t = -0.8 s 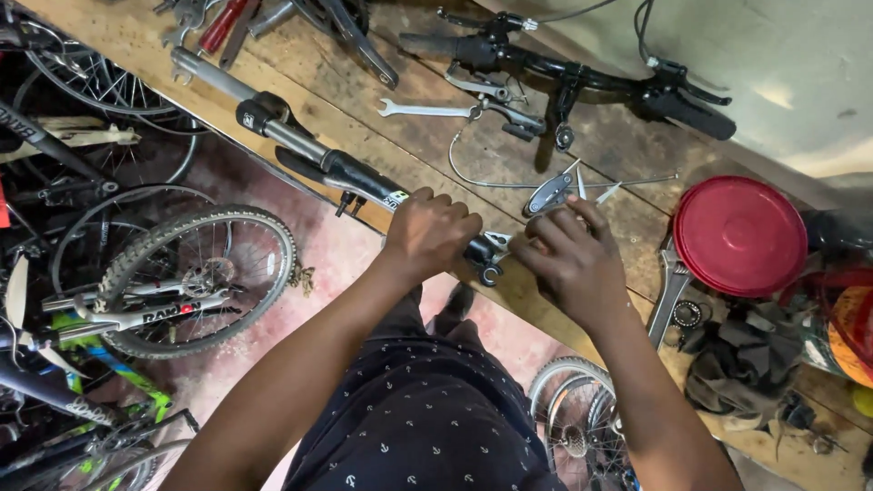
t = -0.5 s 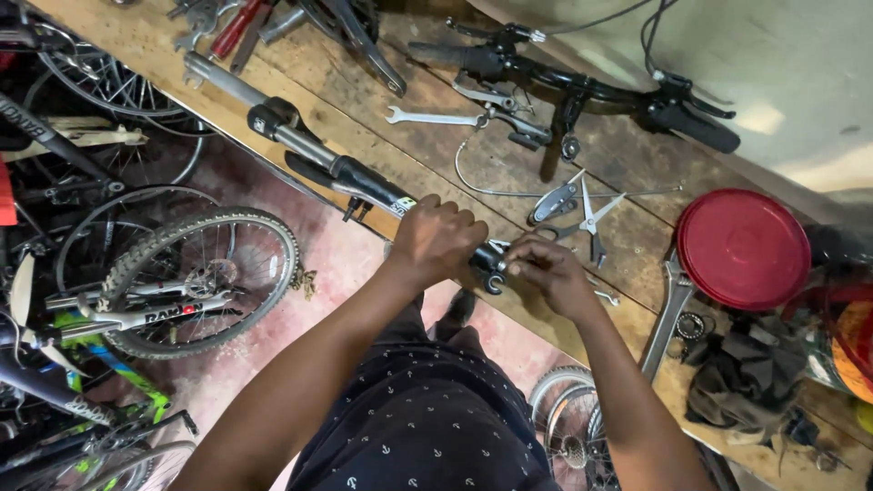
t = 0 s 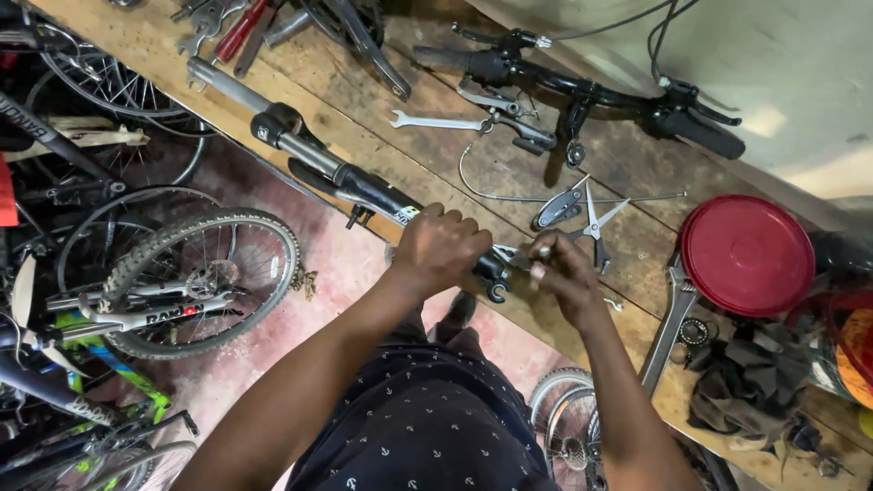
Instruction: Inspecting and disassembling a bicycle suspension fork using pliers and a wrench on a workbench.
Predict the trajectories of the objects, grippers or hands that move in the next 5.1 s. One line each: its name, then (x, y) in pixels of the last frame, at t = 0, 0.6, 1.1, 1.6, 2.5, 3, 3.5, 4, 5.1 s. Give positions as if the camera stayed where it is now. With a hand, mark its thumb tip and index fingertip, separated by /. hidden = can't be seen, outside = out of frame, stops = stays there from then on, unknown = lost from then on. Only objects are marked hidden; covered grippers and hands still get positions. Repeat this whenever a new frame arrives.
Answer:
small silver wrench: (536, 258) (509, 270) (509, 272) (510, 273) (525, 269) (522, 269) (520, 272) hidden (514, 274)
left hand: (480, 280)/(474, 247) (481, 251)/(471, 247) (482, 248)/(473, 241) (482, 244)/(473, 239) (478, 244)/(474, 242) (474, 245)/(474, 241) (478, 245)/(476, 242) stops
right hand: (531, 266)/(530, 253) (510, 277)/(508, 275) (515, 280)/(510, 273) (516, 280)/(512, 268) (520, 272)/(513, 274) (513, 268)/(507, 274) (543, 263)/(534, 268) (525, 260)/(526, 272) (526, 268)/(527, 271)

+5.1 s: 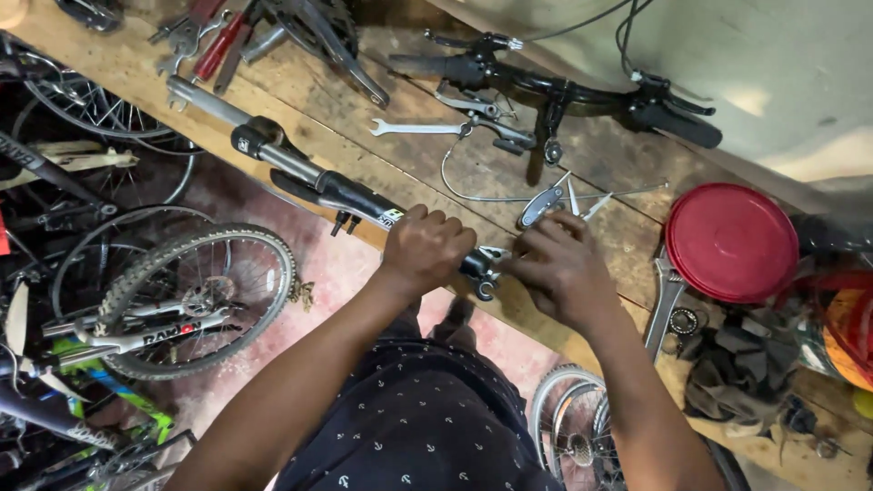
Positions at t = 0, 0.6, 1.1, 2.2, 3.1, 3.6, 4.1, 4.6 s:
black and silver bicycle suspension fork: (336, 188) (333, 199) (331, 197) (326, 206) (329, 194) (330, 196) (327, 195) (325, 210)
small silver wrench: (494, 274) (491, 278) (489, 281) (486, 276) (485, 278) (485, 278) (485, 282) (554, 275)
left hand: (465, 244)/(461, 242) (457, 289)/(451, 267) (450, 277)/(451, 268) (454, 268)/(449, 272) (457, 269)/(449, 266) (452, 269)/(449, 272) (451, 276)/(452, 274) (447, 287)/(450, 285)
right hand: (505, 268)/(507, 271) (493, 268)/(501, 282) (486, 278)/(503, 278) (481, 283)/(478, 271) (486, 267)/(495, 279) (492, 271)/(509, 275) (493, 287)/(505, 280) (540, 291)/(554, 281)

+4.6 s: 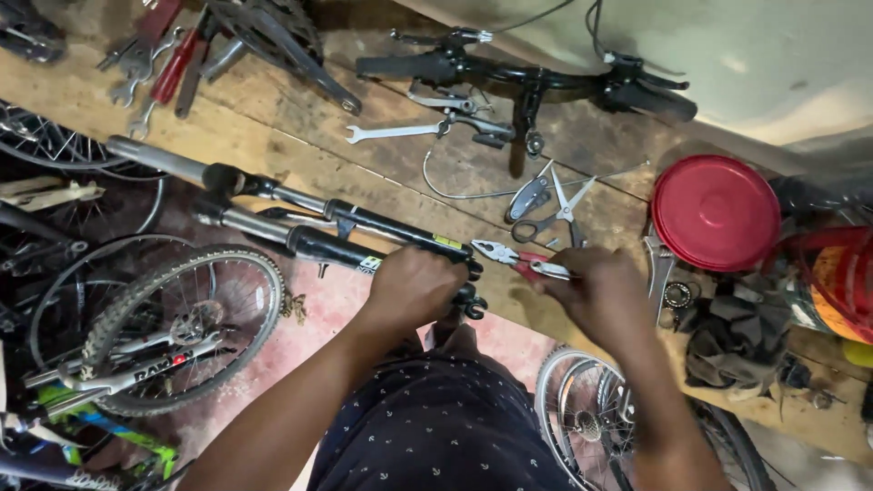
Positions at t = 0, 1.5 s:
black and silver bicycle suspension fork: (311, 229) (332, 217)
left hand: (444, 292)/(447, 290) (167, 187)/(178, 193)
right hand: (538, 286)/(550, 274) (456, 252)/(458, 243)

